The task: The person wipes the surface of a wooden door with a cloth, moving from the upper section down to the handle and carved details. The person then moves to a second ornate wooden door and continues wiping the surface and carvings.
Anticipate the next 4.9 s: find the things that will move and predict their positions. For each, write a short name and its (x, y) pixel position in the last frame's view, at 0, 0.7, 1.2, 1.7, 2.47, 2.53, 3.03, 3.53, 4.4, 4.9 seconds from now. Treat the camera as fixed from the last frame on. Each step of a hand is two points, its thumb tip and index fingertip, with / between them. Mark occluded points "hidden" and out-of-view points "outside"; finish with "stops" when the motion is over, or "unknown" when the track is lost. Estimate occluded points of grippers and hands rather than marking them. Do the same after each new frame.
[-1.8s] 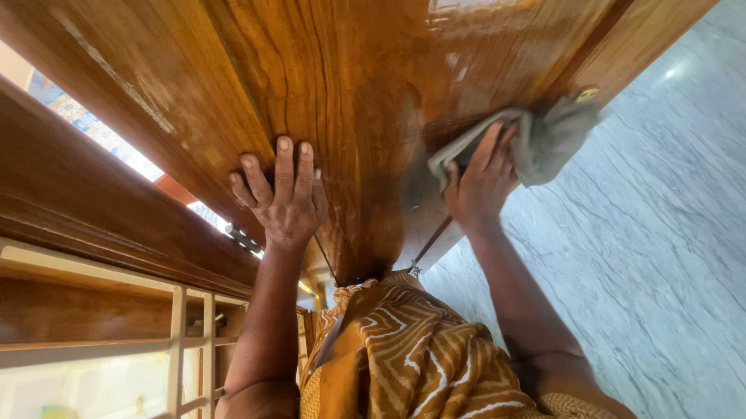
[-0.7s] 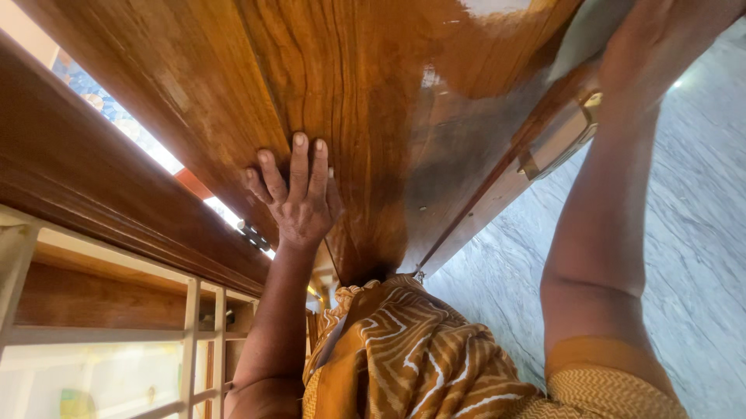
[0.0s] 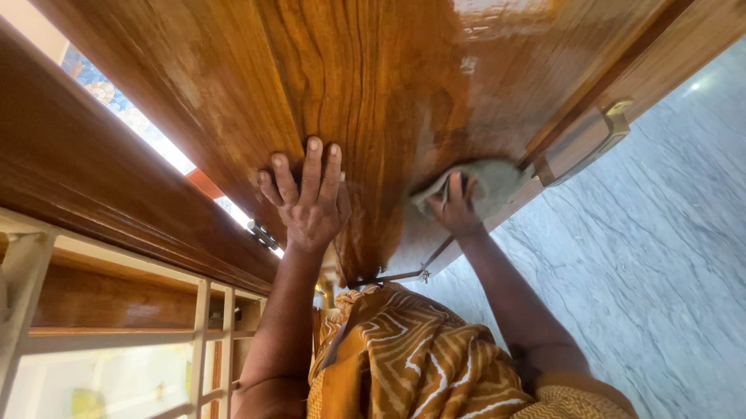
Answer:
grey cleaning cloth: (480, 186) (539, 119) (512, 171) (537, 160) (509, 196) (520, 194) (442, 185) (407, 30) (350, 188) (346, 202)
left hand: (334, 173)/(333, 144) (338, 171)/(333, 144) (335, 172)/(333, 149) (338, 180)/(336, 154) (340, 171)/(337, 148) (339, 171)/(337, 149) (331, 181)/(334, 152) (311, 188)/(317, 167) (291, 197)/(294, 177) (254, 226)/(254, 203)
right hand: (431, 195)/(453, 171) (485, 137)/(526, 101) (489, 171)/(546, 155) (538, 153)/(561, 144) (486, 198)/(532, 189) (499, 194)/(545, 185) (397, 204)/(417, 170) (325, 59)/(363, 18) (330, 206)/(324, 189) unknown

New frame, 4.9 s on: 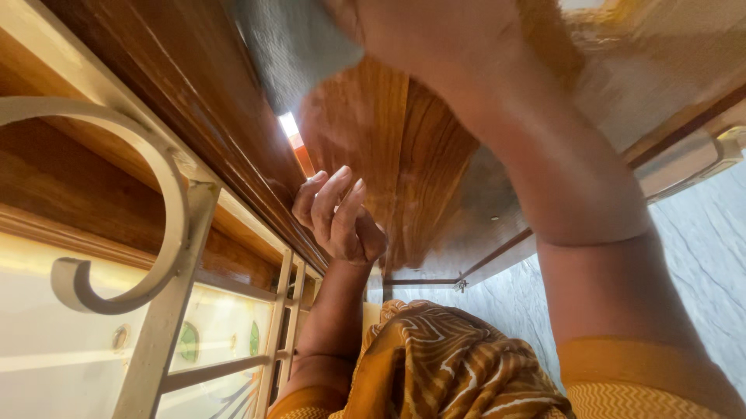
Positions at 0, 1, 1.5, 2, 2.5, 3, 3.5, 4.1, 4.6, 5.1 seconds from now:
grey cleaning cloth: (416, 200) (403, 220) (408, 87) (422, 43) (419, 226) (448, 176) (509, 72) (473, 196) (522, 156) (599, 92)
left hand: (353, 206)/(360, 184) (437, 235)/(410, 209) (507, 72)/(442, 7) (501, 21)/outside (442, 230)/(447, 216) unknown

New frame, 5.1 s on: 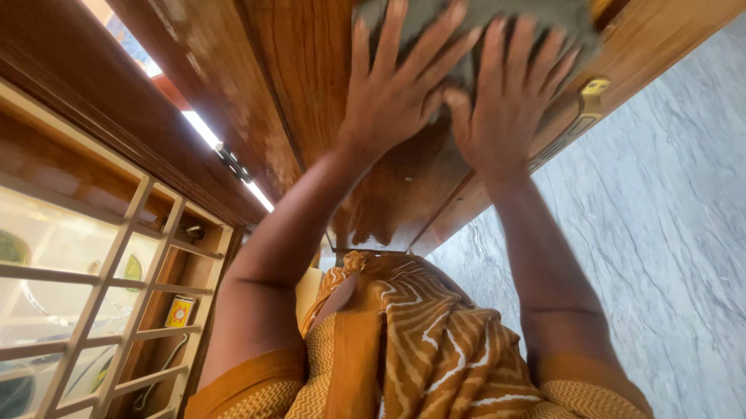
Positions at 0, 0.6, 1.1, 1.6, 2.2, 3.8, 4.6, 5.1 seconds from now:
grey cleaning cloth: (472, 41) (419, 162) (406, 116) (381, 36) (367, 188) (286, 107) (297, 148) (351, 113)
left hand: (452, 77)/(456, 36) (399, 183)/(407, 160) unknown
right hand: (453, 97)/(500, 29) (406, 185)/(422, 160) unknown

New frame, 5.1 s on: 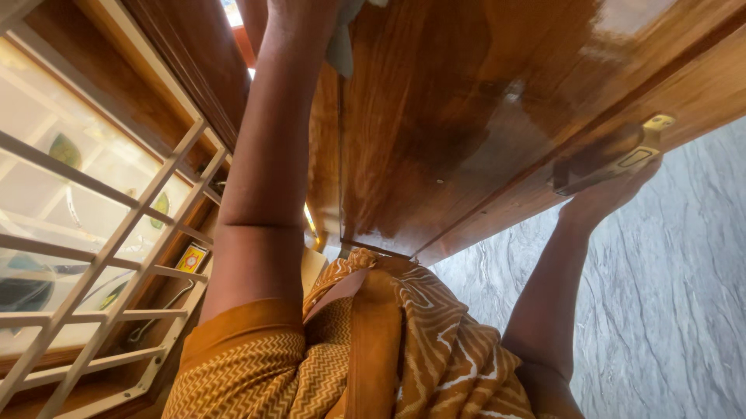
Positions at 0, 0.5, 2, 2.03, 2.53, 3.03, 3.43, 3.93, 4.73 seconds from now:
grey cleaning cloth: (402, 106) (514, 64) (647, 170) (641, 183) (494, 199) (555, 247) (612, 292) (522, 340) (471, 305)
polished wooden door with brass handle: (443, 116) (439, 109) (505, 178) (507, 179) (511, 195) (490, 213) (497, 238) (476, 297) (451, 326)
right hand: (647, 157)/(651, 140) (643, 163)/(644, 142) (613, 274)/(627, 253) (614, 277)/(627, 256) (600, 296)/(621, 272) (597, 318)/(596, 285) (612, 330)/(602, 290) (604, 372)/(594, 345) (577, 396)/(579, 369)

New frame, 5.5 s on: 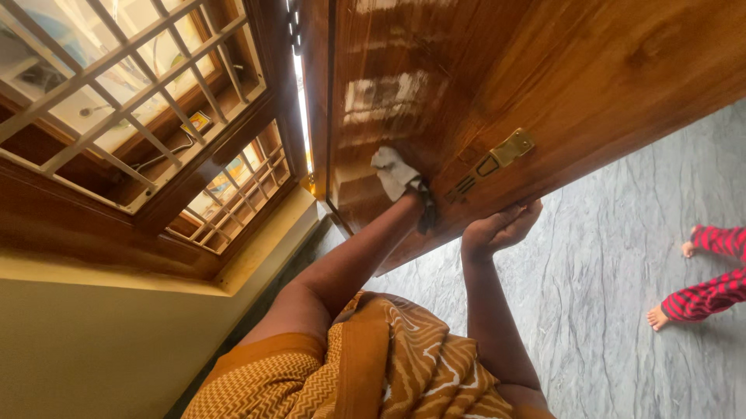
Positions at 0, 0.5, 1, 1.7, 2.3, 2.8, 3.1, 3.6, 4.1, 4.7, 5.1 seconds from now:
grey cleaning cloth: (401, 180) (481, 91) (413, 180) (407, 99) (395, 113) (462, 4) (429, 33) (399, 51) outside (358, 10) outside
polished wooden door with brass handle: (431, 122) (434, 118) (438, 105) (438, 94) (443, 105) stops
left hand: (466, 172)/(453, 137) (489, 66)/(452, 22) (417, 161)/(414, 140) (408, 63)/(400, 32) (386, 99)/(382, 89) outside (433, 91)/(435, 50) (403, 93)/(409, 60) (390, 35)/(394, 5) (370, 47)/(370, 10) outside
right hand: (519, 210)/(529, 187) (534, 193)/(544, 173) (540, 185)/(553, 166) (475, 177)/(525, 167) (404, 128)/(404, 124) outside (441, 68)/(448, 49) (412, 101)/(423, 75) (422, 63)/(420, 13) (389, 77)/(386, 37) (387, 7)/outside

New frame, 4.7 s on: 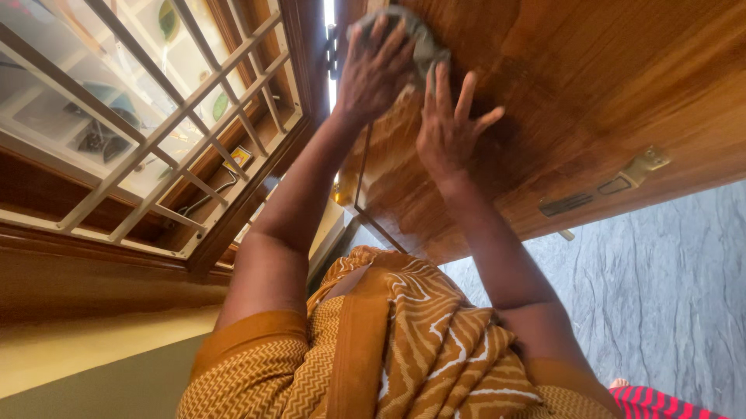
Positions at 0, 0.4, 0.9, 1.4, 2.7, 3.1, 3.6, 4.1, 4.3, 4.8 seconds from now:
grey cleaning cloth: (402, 42) (392, 34) (391, 146) (583, 60) (544, 239) (609, 239) (700, 124) (609, 206) (610, 223) (610, 250)
polished wooden door with brass handle: (490, 122) (490, 122) (490, 122) (490, 122) (490, 122) (490, 122) (501, 129) (511, 109) (504, 104) (492, 118)
left hand: (413, 76)/(412, 39) (389, 13)/outside (392, 157)/(390, 136) (584, 49)/(582, 28) (496, 202)/(496, 194) (527, 238)/(526, 234) (598, 171)/(610, 153) (601, 194)/(597, 184) (588, 202)/(577, 190) (551, 218)/(547, 214)
right hand: (438, 109)/(436, 71) (442, 44)/outside (417, 179)/(404, 150) (625, 100)/(655, 45) (560, 231)/(568, 227) (627, 234)/(643, 222) (594, 179)/(669, 107) (571, 220)/(620, 193) (663, 211)/(646, 162) (650, 223)/(629, 185)

